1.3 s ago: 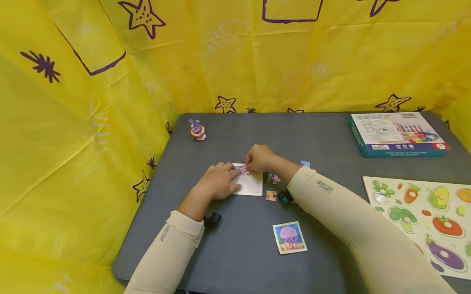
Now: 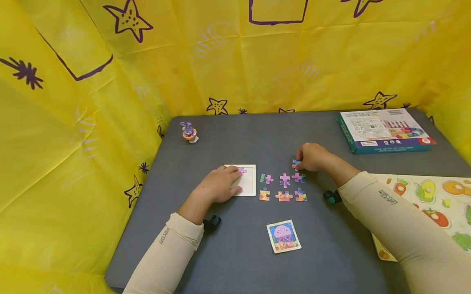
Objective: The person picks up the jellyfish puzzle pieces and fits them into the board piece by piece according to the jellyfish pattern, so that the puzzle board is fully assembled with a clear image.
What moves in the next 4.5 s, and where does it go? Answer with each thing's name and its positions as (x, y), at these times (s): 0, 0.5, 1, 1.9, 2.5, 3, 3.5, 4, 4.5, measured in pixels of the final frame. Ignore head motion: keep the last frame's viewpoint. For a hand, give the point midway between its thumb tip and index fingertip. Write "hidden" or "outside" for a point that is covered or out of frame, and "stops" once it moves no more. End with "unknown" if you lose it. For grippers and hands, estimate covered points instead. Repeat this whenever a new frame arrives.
blue corner puzzle piece: (296, 164) (292, 163) (255, 169) (249, 171) stops
green and purple edge puzzle piece: (266, 178) (266, 178) (266, 178) (266, 178) (266, 179) (253, 176) (231, 179) stops
left hand: (239, 181) (239, 182) (239, 181) (242, 182) (229, 180) (228, 185) (227, 180) (226, 176) (226, 176)
right hand: (296, 166) (292, 162) (255, 167) (260, 172) (268, 181) (253, 176) (233, 181) (234, 178) (244, 172)

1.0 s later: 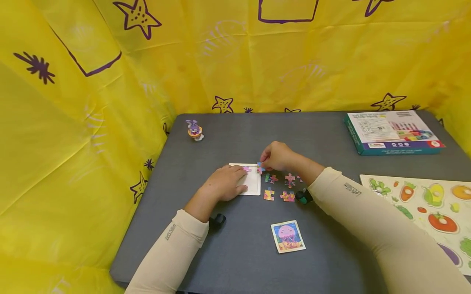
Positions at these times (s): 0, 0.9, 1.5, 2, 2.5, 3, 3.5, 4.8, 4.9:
green and purple edge puzzle piece: (271, 178) (271, 178) (271, 178) (258, 175) (237, 178) stops
purple center puzzle piece: (290, 180) (290, 180) (290, 180) (290, 180) hidden hidden hidden (271, 172) (264, 174)
left hand: (244, 180) (247, 181) (235, 179) (233, 184) (232, 179) (231, 174) (231, 175) (239, 178) (237, 178)
right hand: (260, 167) (266, 172) (273, 181) (259, 175) (239, 180) (239, 177) (250, 171) (271, 170) (263, 171)

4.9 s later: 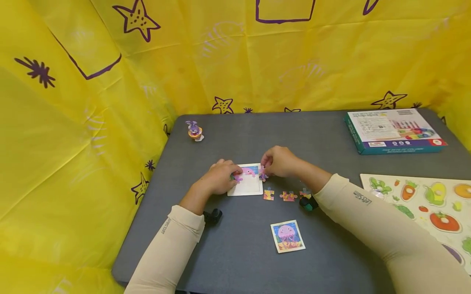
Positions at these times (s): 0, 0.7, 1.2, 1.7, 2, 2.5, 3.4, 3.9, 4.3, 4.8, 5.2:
purple center puzzle piece: (263, 174) (242, 177) stops
purple and blue edge puzzle piece: (304, 179) (304, 179) (304, 179) (304, 179) (303, 177) (302, 176) (253, 176) stops
left hand: (237, 178) (237, 178) (237, 177) (246, 178) (246, 178) stops
right hand: (262, 171) (243, 174) (246, 171) (279, 170) (303, 178) (304, 178) (254, 174) (254, 176) (256, 175) (263, 189) (265, 196)

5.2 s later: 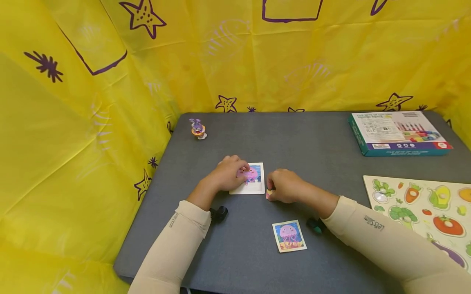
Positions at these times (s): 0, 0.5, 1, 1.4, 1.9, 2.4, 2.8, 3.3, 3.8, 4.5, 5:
yellow corner puzzle piece: (270, 194) (271, 193) (251, 184) (237, 186) (238, 186) (237, 187) hidden hidden hidden (237, 186) hidden
orange and pink edge puzzle piece: (291, 196) (291, 196) (291, 196) (291, 196) (291, 196) (291, 196) (291, 196) (290, 196) (279, 186) (246, 187) (246, 187)
left hand: (245, 176) (232, 188) (233, 187) (232, 187) (232, 185) (232, 184) (239, 185) stops
right hand: (268, 196) (269, 194) (250, 180) (237, 183) (237, 181) (241, 179) (270, 186) (293, 198) (282, 186) (251, 185) (251, 183)

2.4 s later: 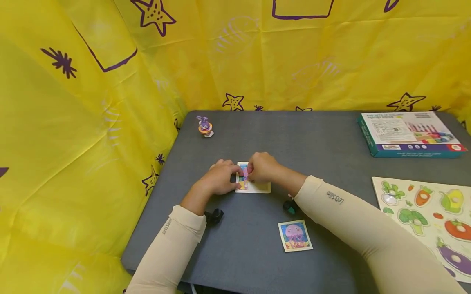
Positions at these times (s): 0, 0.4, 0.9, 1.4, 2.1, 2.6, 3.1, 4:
orange and pink edge puzzle piece: (297, 195) (297, 195) (296, 196) (286, 185) (252, 185) stops
left hand: (239, 182) (245, 183) (247, 185) (247, 186) (246, 186) (246, 182) (248, 183) (258, 183)
right hand: (247, 178) (276, 185) (300, 198) (289, 186) (257, 184) (258, 182) (265, 179) (312, 196)

